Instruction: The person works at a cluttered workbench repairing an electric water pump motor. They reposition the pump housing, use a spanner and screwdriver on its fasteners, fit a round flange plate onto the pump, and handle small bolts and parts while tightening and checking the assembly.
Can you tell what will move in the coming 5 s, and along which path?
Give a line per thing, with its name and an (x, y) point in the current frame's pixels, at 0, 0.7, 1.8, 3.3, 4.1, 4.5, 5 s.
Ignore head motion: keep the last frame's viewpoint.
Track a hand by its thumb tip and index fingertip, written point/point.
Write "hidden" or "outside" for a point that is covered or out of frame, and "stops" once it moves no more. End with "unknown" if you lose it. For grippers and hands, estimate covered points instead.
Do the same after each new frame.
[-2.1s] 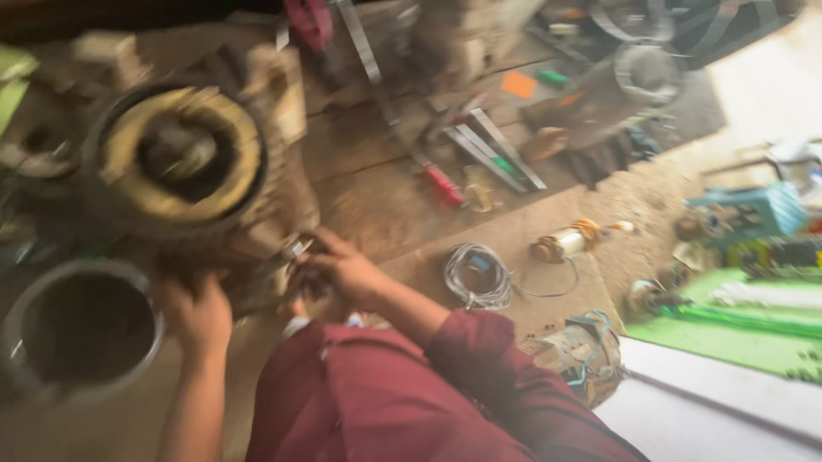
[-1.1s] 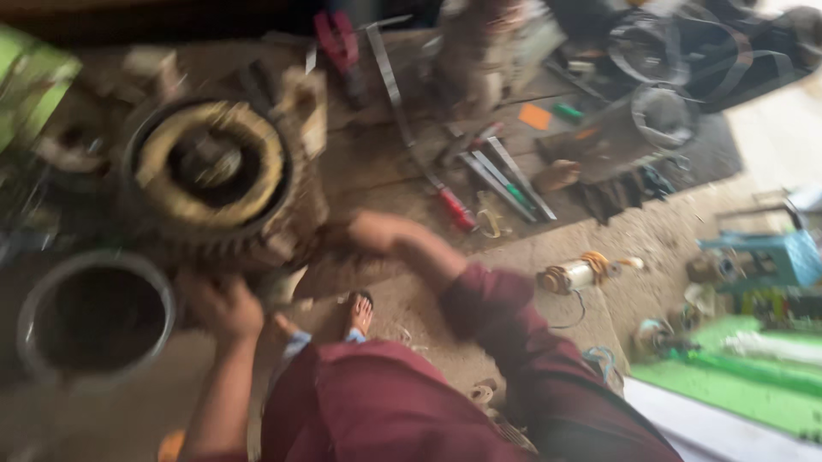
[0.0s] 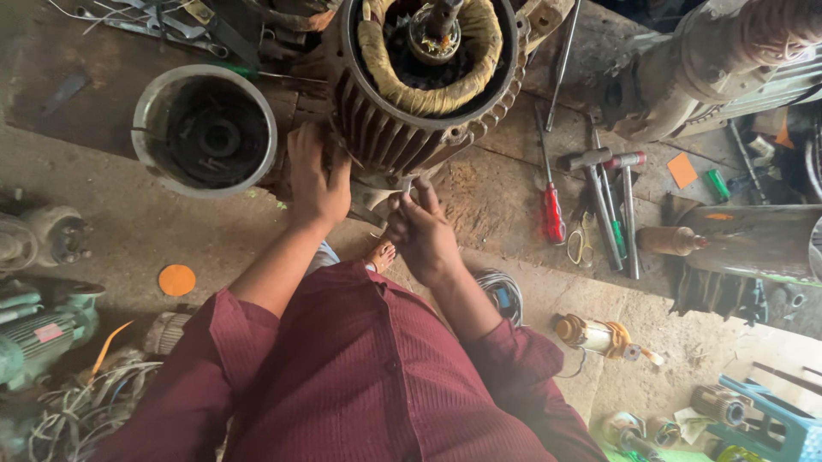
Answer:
ribbed electric pump motor with flange: (424, 96) (423, 95) (427, 95) (426, 93) (418, 103) (387, 102) (395, 105)
silver open-ended spanner: (405, 190) (416, 186) (388, 215) (421, 195) (557, 134) outside outside
left hand: (343, 146)/(334, 127) (344, 148)/(332, 125) (347, 149)/(331, 125) (344, 151)/(324, 123) (316, 191)/(306, 164) (321, 177)/(318, 151) (298, 172)/(300, 152)
right hand: (411, 196)/(409, 175) (422, 177)/(413, 167) (408, 194)/(406, 180) (431, 180)/(418, 172) (523, 114)/(551, 83) outside outside

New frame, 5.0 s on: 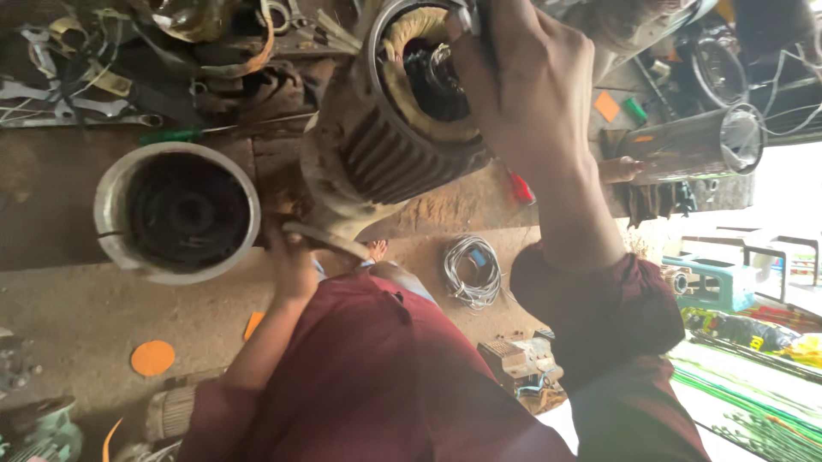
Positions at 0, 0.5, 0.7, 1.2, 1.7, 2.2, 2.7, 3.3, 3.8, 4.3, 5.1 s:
ribbed electric pump motor with flange: (392, 141) (432, 158) (443, 176) (451, 182) (444, 173) (462, 166) (457, 161) stops
silver open-ended spanner: (467, 22) (565, 87) (580, 97) (586, 129) (582, 138) (605, 171) (544, 182) (453, 211) (374, 171) (370, 139) (365, 99)
long green-handled screwdriver: (238, 126) (238, 126) (238, 126) (238, 126) (238, 126) (238, 126) (238, 126) (238, 126) (238, 126) (289, 121) (332, 64)
left hand: (304, 227)/(291, 204) (351, 160)/(316, 170) (409, 116)/(364, 124) (447, 100)/(402, 101) (452, 109)/(415, 105) (436, 165)/(414, 136) (431, 164)/(416, 123) (456, 223)/(462, 192) (335, 143)/(317, 145) (302, 107)/(299, 106) (377, 86)/(371, 81)
right hand: (467, 25)/(488, 25) (570, 51)/(567, 57) (572, 105)/(564, 109) (579, 131)/(567, 129) (577, 137)/(565, 142) (600, 191)/(598, 176) (550, 198)/(548, 196) (480, 236)/(479, 225) (515, 232)/(513, 213) (544, 231)/(544, 215) (549, 237)/(548, 223)

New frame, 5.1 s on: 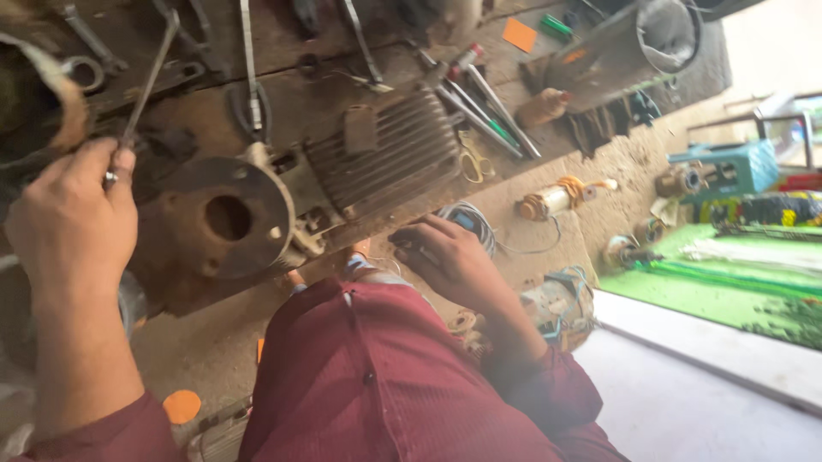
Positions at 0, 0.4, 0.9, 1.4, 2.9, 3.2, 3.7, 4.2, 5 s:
silver open-ended spanner: (110, 177) (168, 157) hidden hidden (132, 234) (132, 232) (132, 239) (134, 233) (139, 235)
long green-handled screwdriver: (135, 118) (177, 130) (161, 150) (119, 190) stops
thin flat metal blade: hidden hidden hidden hidden (272, 178) (258, 160) (240, 153) (265, 159) (275, 187)
left hand: (119, 158)/(112, 153) (184, 134)/(174, 134) (175, 163)/(169, 161) (136, 355)/(131, 347) (157, 229)/(150, 204) (157, 229)/(150, 205) (153, 231)/(148, 209) (158, 225)/(148, 201) (165, 224)/(155, 203)
right hand: (399, 255)/(396, 238) (461, 221)/(460, 212) (506, 112)/(503, 108) (495, 101)/(497, 89) (291, 224)/(281, 192) (280, 189)/(275, 164) (257, 182)/(255, 160) (285, 205)/(276, 172) (303, 240)/(287, 204)

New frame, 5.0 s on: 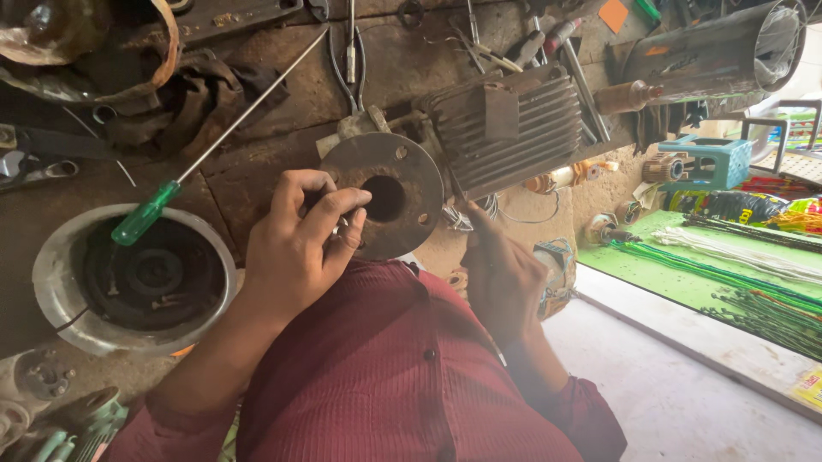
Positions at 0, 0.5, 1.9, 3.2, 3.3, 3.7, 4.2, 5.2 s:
silver open-ended spanner: (340, 225) (343, 229) (350, 232) (539, 274) (541, 274) (526, 259) (490, 259) (437, 258)
thin flat metal blade: (453, 180) (450, 165) (454, 167) (576, 107) stops
left hand: (362, 214)/(362, 194) (366, 216)/(366, 197) (373, 225)/(374, 202) (537, 282)/(530, 262) (537, 285)/(526, 262) (484, 271)/(451, 227) (449, 257)/(452, 224) (441, 246)/(455, 222)
right hand: (475, 237)/(473, 202) (469, 229)/(470, 196) (482, 239)/(483, 198) (559, 270)/(538, 251) (550, 274)/(533, 261) (542, 270)/(536, 253) (464, 257)/(478, 245) (447, 269)/(448, 262)

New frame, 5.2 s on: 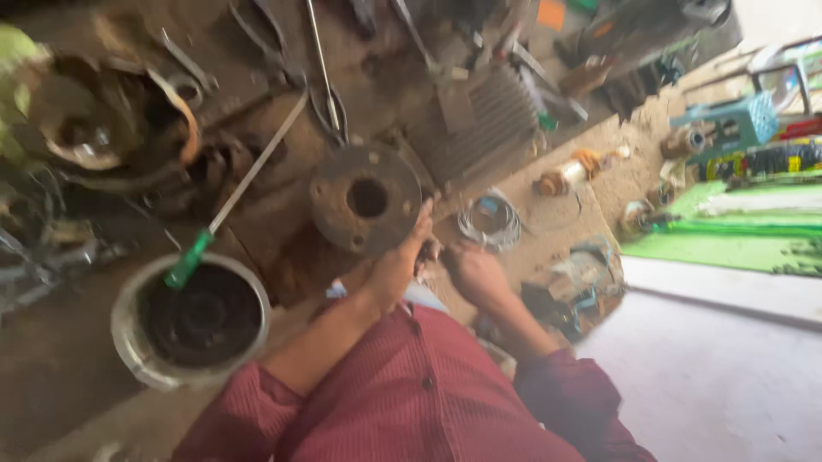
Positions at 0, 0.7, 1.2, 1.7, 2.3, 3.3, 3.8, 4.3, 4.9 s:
silver open-ended spanner: (439, 250) (435, 200) (439, 214) (439, 201) (439, 210) hidden hidden (446, 223) (440, 213)
left hand: (424, 222)/(437, 205) (424, 220)/(437, 228) (429, 225)/(434, 204) (426, 224)/(435, 208) (431, 221)/(440, 204) (429, 223)/(441, 236) (427, 223)/(435, 204) (428, 222)/(433, 248) (429, 219)/(439, 209)
right hand: (451, 258)/(450, 252) (455, 227)/(462, 221) (444, 240)/(445, 222) (456, 220)/(464, 224) (443, 232)/(451, 224) (448, 203)/(452, 208) (436, 234)/(432, 210) (447, 213)/(454, 210) (442, 231)/(448, 223)

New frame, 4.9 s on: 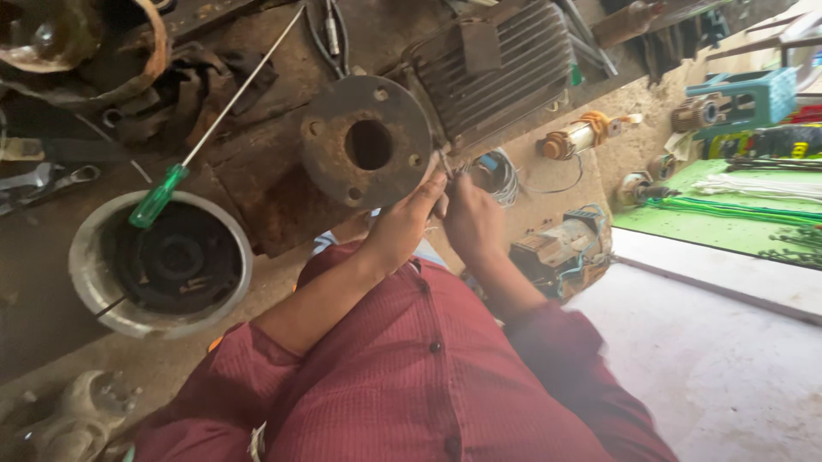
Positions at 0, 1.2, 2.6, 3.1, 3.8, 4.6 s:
silver open-ended spanner: (448, 169) (449, 165) (446, 160) (446, 158) (446, 154) (443, 147)
left hand: (439, 177)/(450, 166) (436, 173)/(445, 176) (432, 169)/(434, 202) (433, 196)/(446, 176) (444, 175)/(452, 167) (435, 171)/(444, 199)
right hand: (448, 190)/(456, 181) (453, 187)/(464, 182) (459, 182)/(462, 180) (450, 184)/(462, 176) (459, 180)/(461, 173) (455, 174)/(463, 181)

